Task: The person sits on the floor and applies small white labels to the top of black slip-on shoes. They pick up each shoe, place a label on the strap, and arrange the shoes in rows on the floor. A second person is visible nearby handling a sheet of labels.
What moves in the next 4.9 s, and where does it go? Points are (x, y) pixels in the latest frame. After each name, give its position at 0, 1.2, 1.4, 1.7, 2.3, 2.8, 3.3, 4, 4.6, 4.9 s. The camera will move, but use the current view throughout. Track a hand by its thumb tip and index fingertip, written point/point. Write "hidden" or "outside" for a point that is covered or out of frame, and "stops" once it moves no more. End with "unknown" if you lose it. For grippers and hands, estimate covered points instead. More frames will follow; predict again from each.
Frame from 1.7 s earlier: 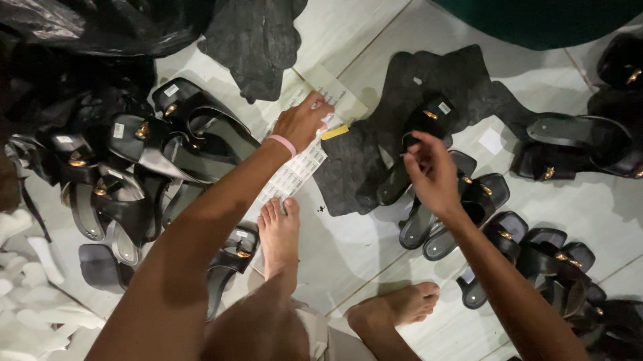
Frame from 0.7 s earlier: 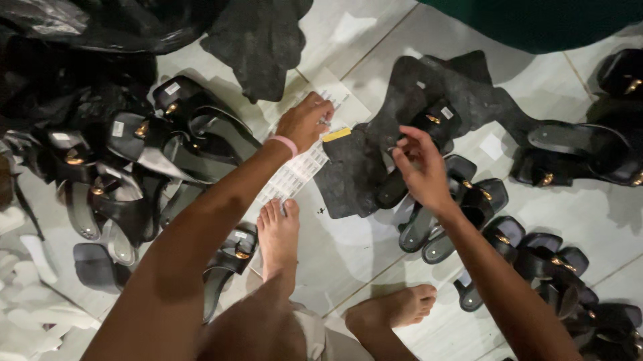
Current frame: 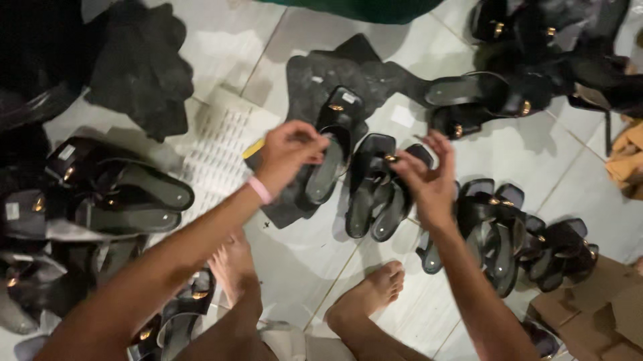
small white label: (390, 157) (414, 170) (420, 164) (397, 151) (385, 142) stops
small white label: hidden hidden hidden hidden hidden hidden hidden hidden (437, 157) (421, 166)
left hand: (320, 143)/(314, 139) (347, 186)/(349, 161) (330, 230)/(358, 205) (327, 229)/(360, 214) (327, 229)/(363, 214) (326, 223)/(362, 215) (326, 222)/(362, 214) (325, 220)/(362, 213) (393, 182)/(393, 172) (420, 176)/(418, 168)
right hand: (402, 166)/(433, 133) (402, 173)/(427, 148) (409, 159)/(430, 138) (392, 145)/(410, 127) (386, 139)/(403, 117) (384, 140)/(399, 120) (382, 140)/(396, 121) (384, 138)/(419, 113) (442, 183)/(446, 150) (426, 199)/(429, 160)

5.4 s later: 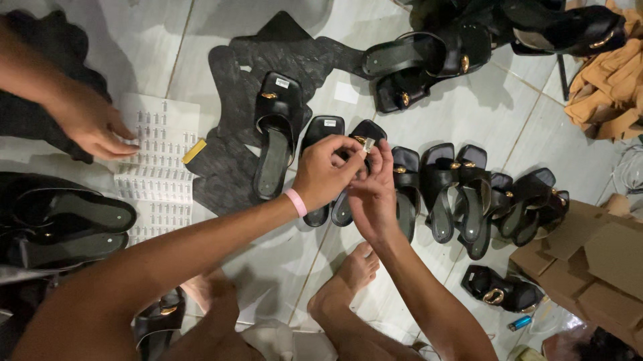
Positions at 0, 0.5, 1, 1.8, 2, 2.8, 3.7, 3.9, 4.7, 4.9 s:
small white label: (369, 145) hidden hidden hidden hidden (372, 131) stops
left hand: (361, 155)/(359, 152) (334, 172)/(334, 165) (332, 177)/(334, 168) (326, 177)/(330, 169) (327, 178)/(331, 170) (316, 229)/(343, 221) (317, 228)/(342, 221) (316, 228)/(342, 221) (294, 229)/(324, 217) (279, 223)/(304, 210)
right hand: (356, 184)/(380, 140) (361, 172)/(379, 154) (352, 174)/(364, 152) (352, 177)/(361, 156) (352, 178)/(362, 160) (379, 133)/(399, 115) (375, 134)/(404, 113) (374, 132)/(408, 110) (379, 126)/(396, 106) (397, 129)/(403, 109)

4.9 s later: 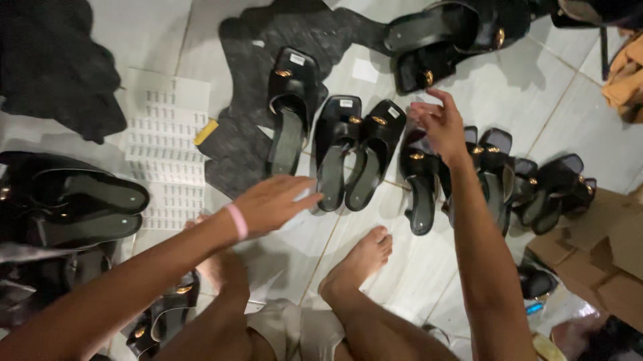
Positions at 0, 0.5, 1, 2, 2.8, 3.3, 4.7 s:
small white label: hidden hidden hidden (284, 193) (288, 219) (293, 217) (294, 212)
left hand: (294, 206)/(320, 194) (209, 168)/(213, 158) (167, 116)/(160, 95) (178, 120)/(179, 108) (183, 133)/(186, 125) (181, 132)/(188, 119) (184, 129)/(184, 128)
right hand: (418, 110)/(425, 88) (421, 167)/(426, 138) (394, 149)/(386, 124) (309, 201)/(292, 189) (310, 227)/(299, 219) (320, 224)/(304, 213) (318, 220)/(301, 207)

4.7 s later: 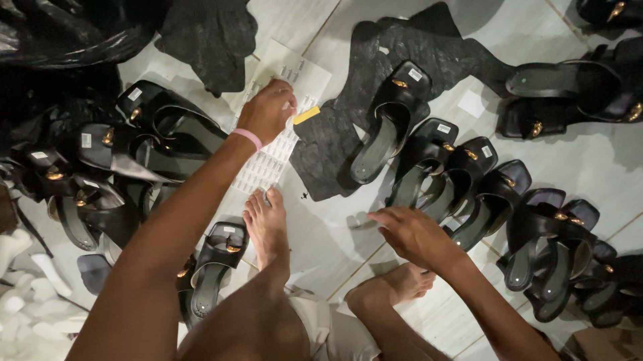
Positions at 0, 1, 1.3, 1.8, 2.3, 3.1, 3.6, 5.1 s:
small white label: (363, 217) (412, 205) (416, 205) (532, 182) (530, 178) stops
left hand: (289, 108)/(290, 107) (403, 206)/(403, 204) (406, 206)/(408, 202) (377, 192)/(377, 185) (368, 209)/(369, 202) (376, 216)/(377, 210) (379, 220)/(380, 213) (395, 222)/(400, 217)
right hand: (384, 232)/(372, 214) (412, 213)/(430, 194) (419, 213)/(438, 196) (535, 184)/(559, 180) (533, 177)/(556, 171) (529, 179)/(554, 175) (528, 175)/(558, 175) (458, 282)/(470, 269)

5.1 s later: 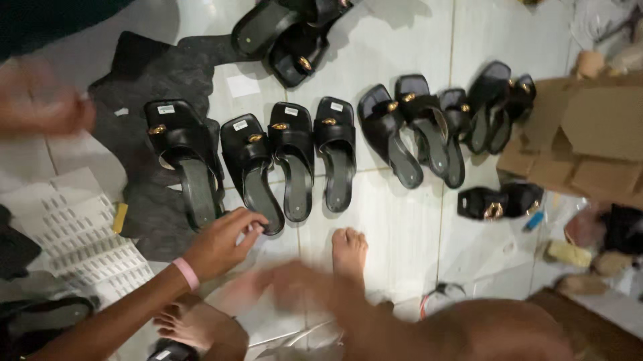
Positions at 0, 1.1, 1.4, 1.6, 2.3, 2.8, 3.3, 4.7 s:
white sheet of labels: (80, 241) (80, 241) (80, 257) (78, 253) (75, 261) (75, 258) (94, 246) (94, 246)
small white label: hidden hidden hidden hidden hidden hidden (119, 175) (291, 168)
small white label: hidden hidden hidden hidden hidden hidden (103, 136) (299, 138)
left hand: (260, 233)/(264, 223) (120, 215)/(58, 224) (91, 207)/(38, 210) (63, 180)/(58, 171) (54, 175)/(68, 166) (45, 176)/(56, 162) (30, 177)/outside (284, 172)/(282, 165)
right hand: (343, 234)/(344, 214) (135, 249)/(114, 232) (90, 204)/(60, 182) (84, 199)/(54, 176) (70, 202)/(41, 195) (68, 206)/(50, 203) (144, 187)/(125, 134) (302, 172)/(317, 147)

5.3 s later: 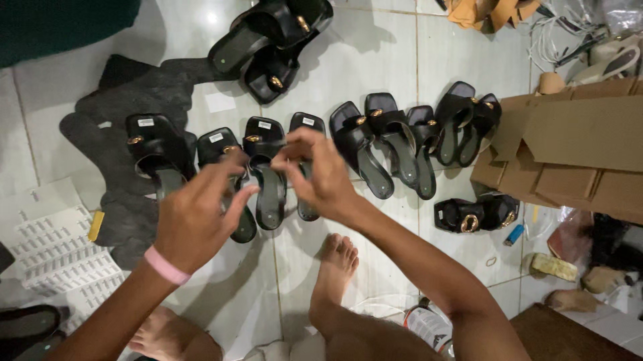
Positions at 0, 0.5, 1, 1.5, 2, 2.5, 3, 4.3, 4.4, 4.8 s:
small white label: (274, 165) (354, 110) (344, 111) stops
small white label: (283, 139) (375, 80) (362, 79) (362, 79) (361, 77) (366, 75) (391, 86) (252, 159) (245, 167) (246, 172)
left hand: (249, 189)/(237, 156) (227, 209)/(219, 184) (229, 213)/(223, 193) (231, 214)/(226, 195) (230, 215)/(226, 196) (229, 219)/(227, 204) (238, 222)/(237, 209) (235, 177)/(231, 173) (236, 181)/(231, 177) (241, 191)/(235, 181)
right hand: (285, 162)/(295, 132) (359, 109)/(378, 76) (352, 111)/(367, 75) (352, 112)/(367, 77) (345, 115)/(366, 75) (364, 93)/(370, 74) (391, 92)/(390, 86) (263, 177)/(265, 146) (261, 177)/(257, 155) (262, 181)/(256, 162)

